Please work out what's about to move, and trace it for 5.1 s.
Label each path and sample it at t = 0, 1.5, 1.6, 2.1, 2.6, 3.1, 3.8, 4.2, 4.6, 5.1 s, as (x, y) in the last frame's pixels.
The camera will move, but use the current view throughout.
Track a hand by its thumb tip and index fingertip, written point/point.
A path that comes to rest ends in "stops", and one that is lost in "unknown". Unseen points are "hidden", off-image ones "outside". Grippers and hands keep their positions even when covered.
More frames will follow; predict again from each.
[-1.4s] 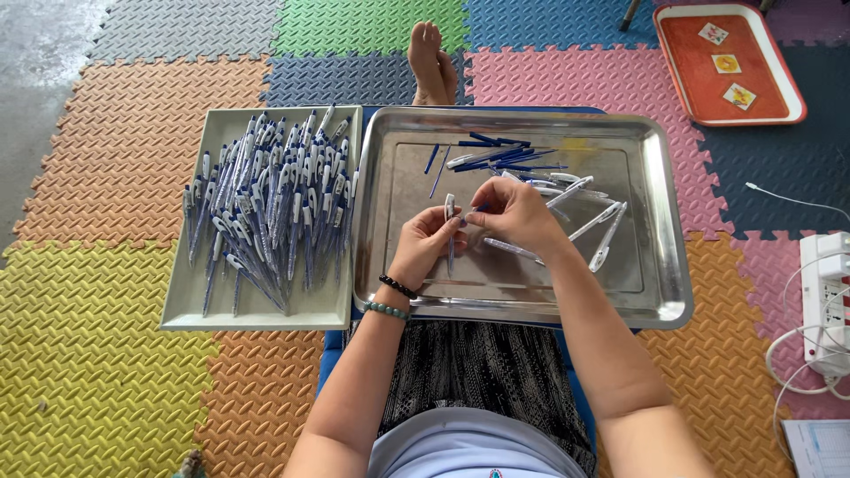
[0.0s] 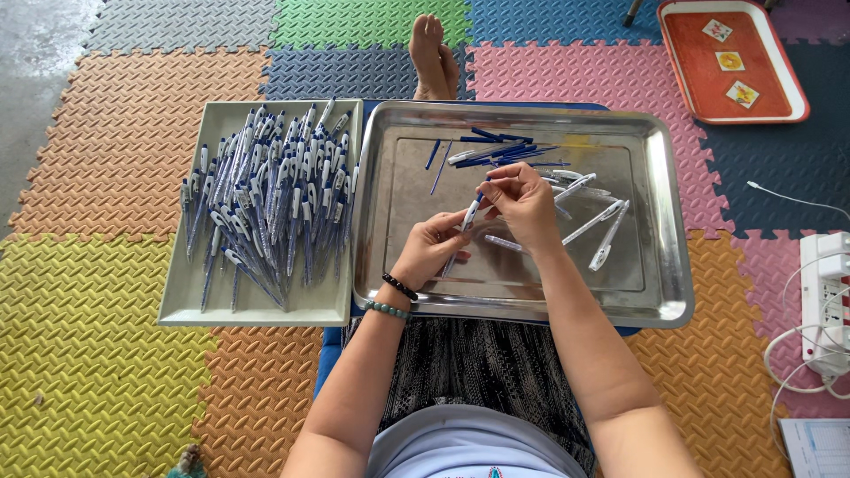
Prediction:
right hand: (480, 183)/(490, 176) (493, 179)/(499, 179) (492, 179)/(498, 179) (482, 190)/(485, 194) (480, 193)/(483, 198) (481, 194)/(491, 204) (483, 194)/(487, 201) (481, 198)/(490, 205) (487, 197)/(491, 203) (488, 197)/(498, 203)

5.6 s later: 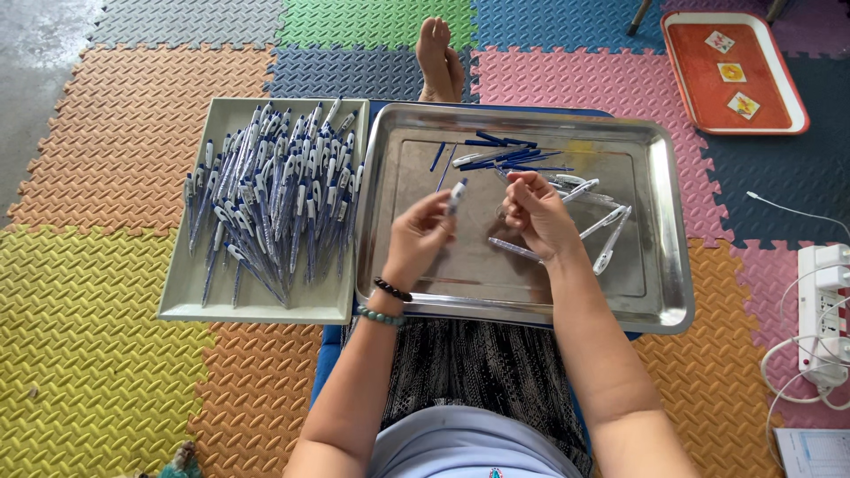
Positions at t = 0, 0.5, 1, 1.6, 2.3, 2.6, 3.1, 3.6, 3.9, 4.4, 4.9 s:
clear pen with white clip and blue top: (445, 216) (301, 203) hidden hidden hidden hidden hidden hidden hidden hidden hidden
clear pen barrel with white clip: (521, 251) (521, 251) (521, 251) (530, 258) (454, 195) (481, 210) (486, 217) (486, 218) (478, 210) (479, 216) (485, 222)
thin blue ink refill: hidden (527, 229) (527, 229) (527, 229) (527, 229) (527, 229) (527, 229) (527, 229) (527, 229) (527, 224) (537, 175)
left hand: (455, 219)/(449, 192) (321, 200)/(308, 181) (390, 199)/(386, 184) (502, 257)/(499, 246) (460, 230)/(459, 203) (473, 232)/(476, 223) (474, 238)/(477, 226) (474, 239)/(479, 228) (469, 237)/(476, 220) (467, 240)/(476, 219) (468, 244)/(479, 223)
right hand: (516, 179)/(510, 178) (538, 163)/(537, 170) (528, 175)/(532, 173) (526, 189)/(529, 190) (516, 187)/(514, 176) (523, 154)/(526, 150) (503, 169)/(511, 163) (503, 178)/(509, 174) (527, 170)/(530, 171) (524, 185)/(533, 172) (579, 150)/(586, 146)

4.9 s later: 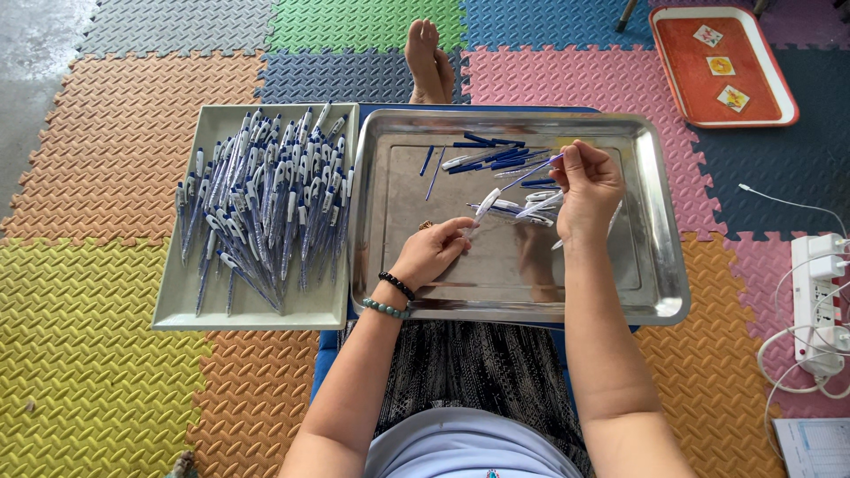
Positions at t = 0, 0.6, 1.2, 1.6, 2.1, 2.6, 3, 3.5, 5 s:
thin blue ink refill: (527, 174) (523, 170) (468, 224) hidden hidden hidden hidden hidden hidden
blue pen plunger: (538, 183) (538, 183) (538, 183) (534, 185) (504, 183) (508, 186) (511, 188) (516, 182) (506, 181)
right hand: (569, 148)/(576, 144) (550, 144)/(557, 138) (528, 157)/(529, 155) (536, 183)/(539, 179) (510, 175)/(513, 175) (514, 174)/(517, 178) (512, 180)/(515, 182) (506, 178)/(515, 172) (514, 171)/(513, 167)

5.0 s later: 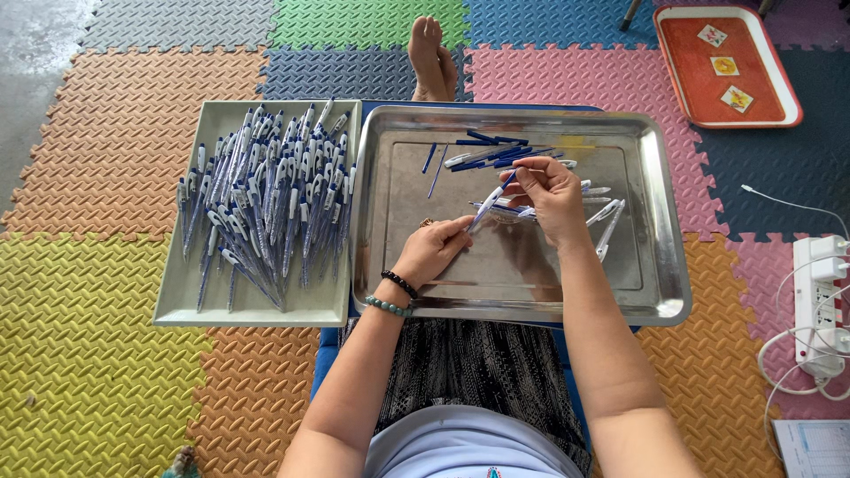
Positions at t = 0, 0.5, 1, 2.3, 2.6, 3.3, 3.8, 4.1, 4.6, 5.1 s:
clear pen barrel with white clip: (477, 222) (476, 222) (476, 220) (478, 220) (477, 219) (434, 187) (296, 205) hidden hidden hidden
left hand: (466, 238)/(475, 217) (467, 237)/(476, 215) (466, 236)/(476, 216) (466, 237)/(474, 220) (465, 235)/(475, 221) (432, 213)/(433, 192) (310, 205)/(298, 192) (389, 192)/(387, 179) (444, 212)/(455, 192) (467, 214)/(468, 205)
right hand: (518, 169)/(517, 164) (516, 165)/(514, 159) (505, 172)/(508, 168) (504, 178)/(504, 184) (505, 178)/(502, 180) (517, 170)/(516, 171) (544, 161)/(545, 162) (560, 165)/(565, 165) (540, 185)/(545, 184) (538, 217)/(540, 210)

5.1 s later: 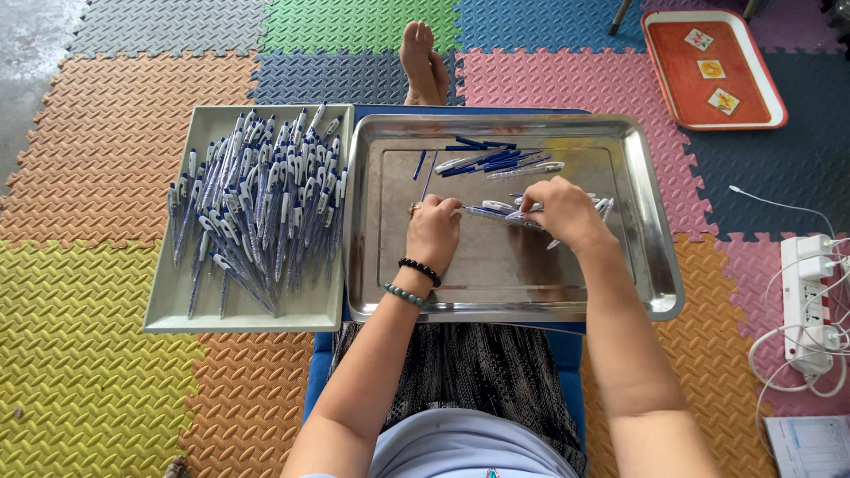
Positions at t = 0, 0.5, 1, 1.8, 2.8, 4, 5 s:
clear pen barrel with white clip: (523, 211) (482, 207) (473, 208) (480, 216) (446, 197) (466, 208) (473, 215)
thin blue ink refill: hidden hidden (502, 218) (502, 218) (485, 216) (497, 193) (479, 204)
left hand: (457, 217)/(459, 208) (467, 210)/(472, 209) (472, 231)/(472, 210) (475, 238)/(478, 218) (449, 214)/(454, 197) (466, 226)/(468, 209) (472, 229)/(477, 211)
right hand: (528, 219)/(530, 212) (469, 234)/(471, 234) (506, 173)/(513, 170) (501, 179)/(508, 177) (494, 210)/(495, 211) (506, 179)/(509, 169) (493, 172)/(497, 168)

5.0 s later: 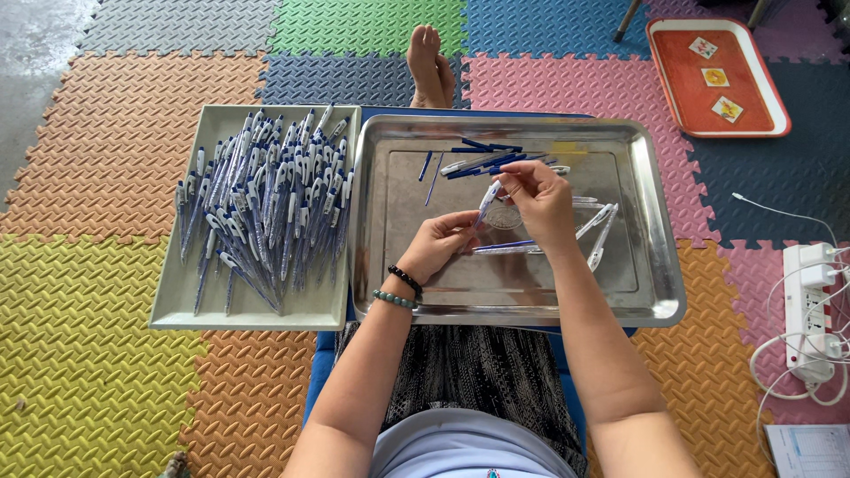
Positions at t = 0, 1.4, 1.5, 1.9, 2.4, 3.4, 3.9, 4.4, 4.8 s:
clear pen barrel with white clip: (479, 216) (439, 188) (439, 188) (441, 189) (459, 204) (471, 219) (472, 222) stops
blue pen plunger: hidden hidden hidden hidden (536, 198) (516, 198) (520, 199) (522, 201) (528, 195)
left hand: (478, 231)/(483, 213) (438, 205)/(442, 187) (439, 205)/(442, 186) (440, 205)/(444, 187) (457, 219)/(461, 202) (462, 232)/(471, 214) (463, 233)/(475, 215) stops
right hand: (500, 174)/(505, 170) (552, 200)/(558, 191) (545, 193)/(553, 190) (488, 234)/(483, 218) (538, 179)/(533, 172) (519, 190)/(521, 172) (523, 191)/(524, 173) (522, 194)/(524, 175) (524, 188)/(534, 180)

